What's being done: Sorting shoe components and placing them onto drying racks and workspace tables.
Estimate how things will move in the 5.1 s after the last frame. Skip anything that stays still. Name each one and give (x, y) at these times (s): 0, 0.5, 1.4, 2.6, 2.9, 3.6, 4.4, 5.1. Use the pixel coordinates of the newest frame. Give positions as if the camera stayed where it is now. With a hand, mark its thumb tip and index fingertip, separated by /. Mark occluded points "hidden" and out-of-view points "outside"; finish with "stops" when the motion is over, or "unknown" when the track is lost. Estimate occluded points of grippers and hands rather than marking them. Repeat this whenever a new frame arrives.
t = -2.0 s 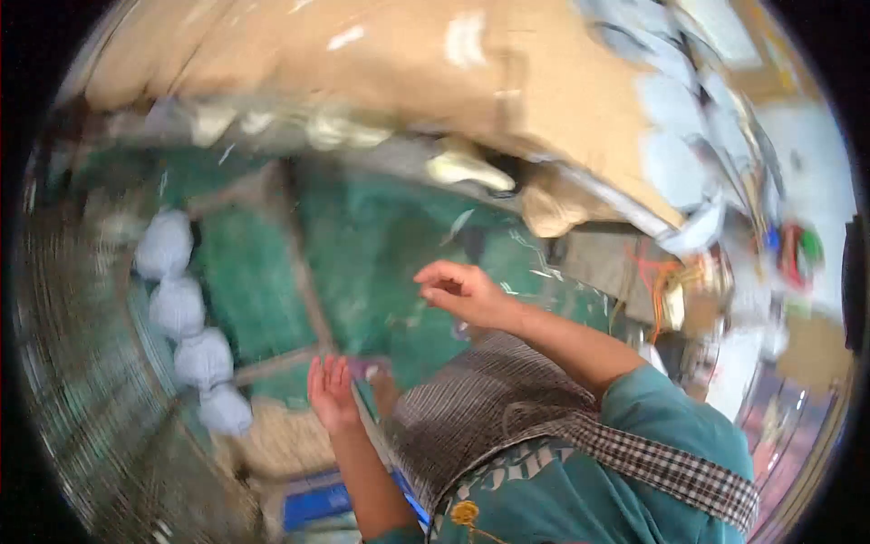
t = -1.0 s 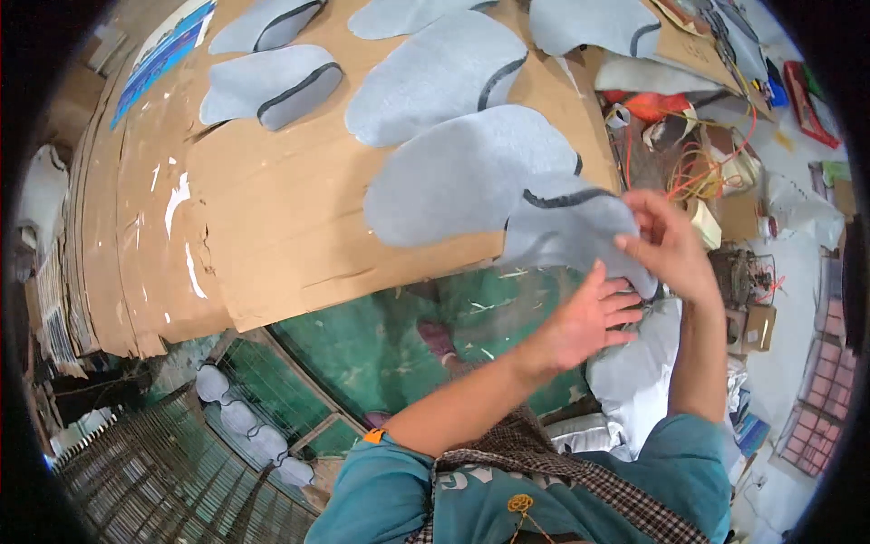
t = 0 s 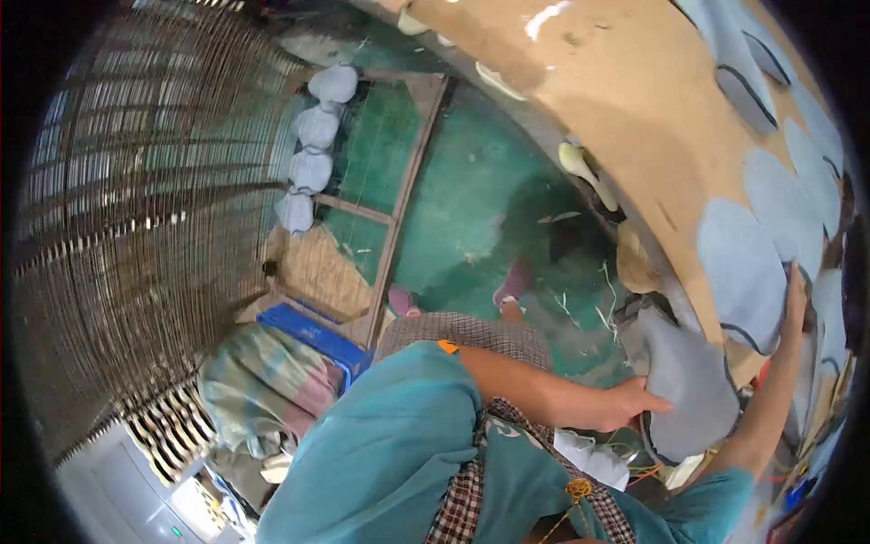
grey fabric shoe upper with black trim: (687, 388) (493, 317) (379, 355) (374, 349) (375, 354) (320, 319) (331, 310) (331, 310)
pair of grey fabric shoe uppers: (754, 252) (678, 283) (305, 267) (286, 276) stops
left hand: (670, 404)/(672, 393) (474, 357)/(494, 331) (359, 366)/(371, 358) (362, 367)/(376, 359) (364, 365)/(377, 357) (352, 369)/(364, 354) (399, 324)/(404, 323) (743, 125)/(726, 136)
right hand: (796, 270)/(792, 272) (778, 284)/(775, 287) (294, 255)/(301, 256) (368, 327)/(380, 326) (373, 342)/(381, 335) (319, 321)/(326, 313) (492, 276)/(493, 270) (809, 142)/(801, 139)

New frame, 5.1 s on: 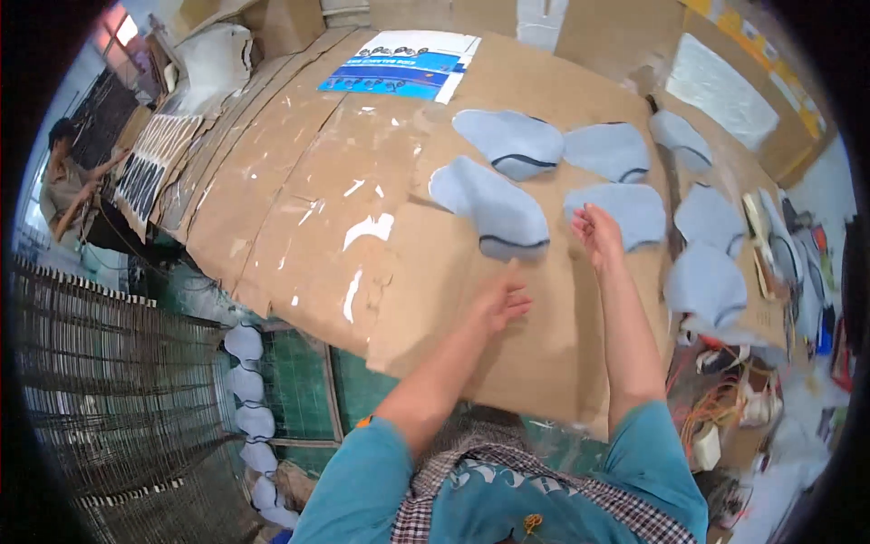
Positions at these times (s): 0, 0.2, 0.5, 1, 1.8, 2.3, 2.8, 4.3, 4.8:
grey fabric shoe upper with black trim: (489, 207) (488, 206) (464, 206) (389, 321) (371, 349) (314, 490) (321, 494) hidden hidden
grey fabric shoe upper with black trim: (510, 140) (510, 140) (530, 144) (590, 294) (580, 278) (331, 412) (287, 470) hidden hidden
grey fabric shoe upper with black trim: (621, 214) (621, 214) (621, 214) (621, 214) (606, 219) (300, 361) (268, 441) hidden hidden
left hand: (517, 266)/(516, 275) (518, 227)/(507, 230) (450, 211)/(436, 204) (378, 306)/(377, 294) (348, 359)/(347, 342) (310, 517)/(308, 503) (315, 506)/(314, 501) (441, 337)/(439, 329) (547, 361)/(546, 357)
right hand: (589, 203)/(583, 205) (563, 167)/(560, 173) (571, 137)/(566, 133) (639, 281)/(656, 280) (620, 231)/(618, 234) (311, 393)/(313, 383) (278, 445)/(279, 442) (733, 301)/(742, 301) (723, 238)/(724, 250)

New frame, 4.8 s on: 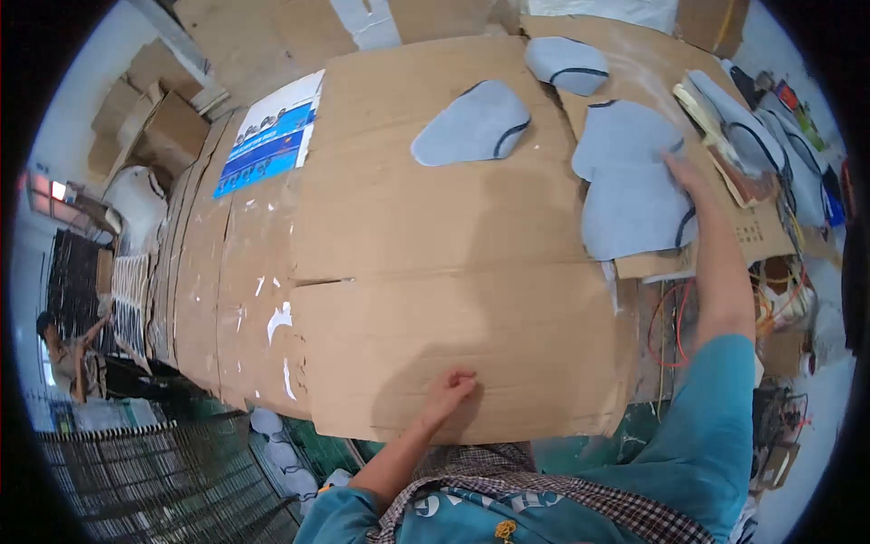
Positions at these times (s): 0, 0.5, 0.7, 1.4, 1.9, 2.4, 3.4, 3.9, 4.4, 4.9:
pair of grey fabric shoe uppers: (631, 180) (623, 164) (609, 149) (332, 471) (311, 440) stops
wire grid drying shelf: hidden hidden hidden hidden hidden (251, 519) (269, 528) (337, 534) stops
left hand: (471, 381)/(473, 374) (434, 388)/(436, 388) (432, 414)/(431, 407) outside (459, 536)/(463, 536) (341, 532)/(342, 529) outside (387, 510)/(383, 507) outside outside
right hand: (661, 153)/(672, 164) (652, 177)/(644, 143) (634, 113)/(653, 101) (287, 454)/(298, 448) (311, 431)/(322, 426) (360, 423)/(366, 422) (413, 475)/(423, 467) (369, 461)/(375, 451) (360, 489)/(364, 486) outside

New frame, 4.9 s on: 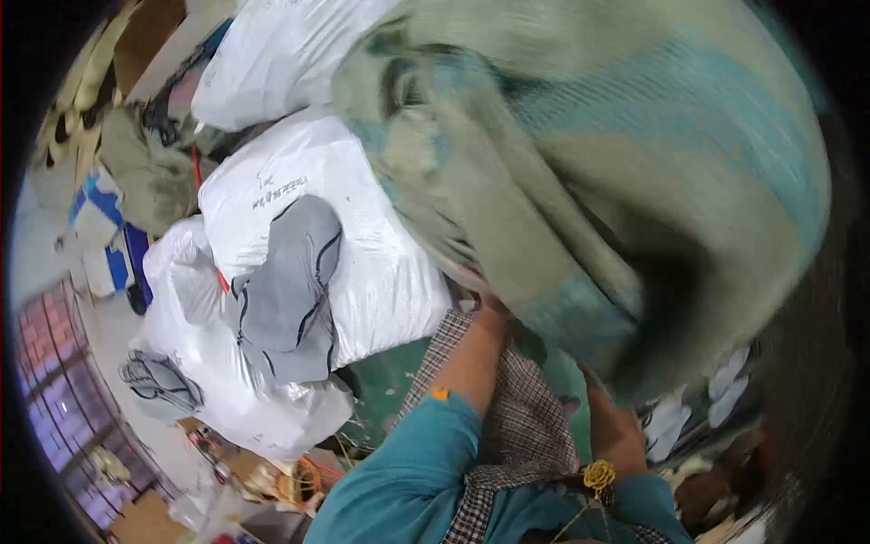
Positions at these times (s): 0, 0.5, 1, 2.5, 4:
large green striped woven sack: (585, 177) (561, 160) (555, 183) (586, 194) (533, 93)
left hand: (470, 266)/(480, 255) (416, 267)/(424, 256) (426, 231)/(434, 227) (523, 406)/(523, 404) (373, 302)/(376, 299)
right hand: (570, 333)/(568, 316) (698, 385)/(694, 373) (581, 339)/(583, 329) (606, 485)/(602, 491) (714, 234)/(731, 219)

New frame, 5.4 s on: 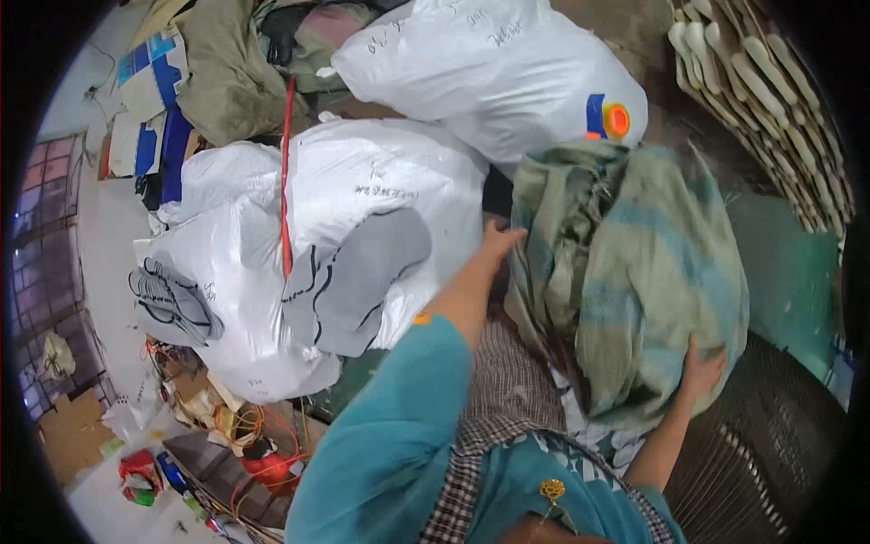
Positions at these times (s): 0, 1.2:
large green striped woven sack: (625, 279) outside
left hand: (520, 233)/(497, 223) outside

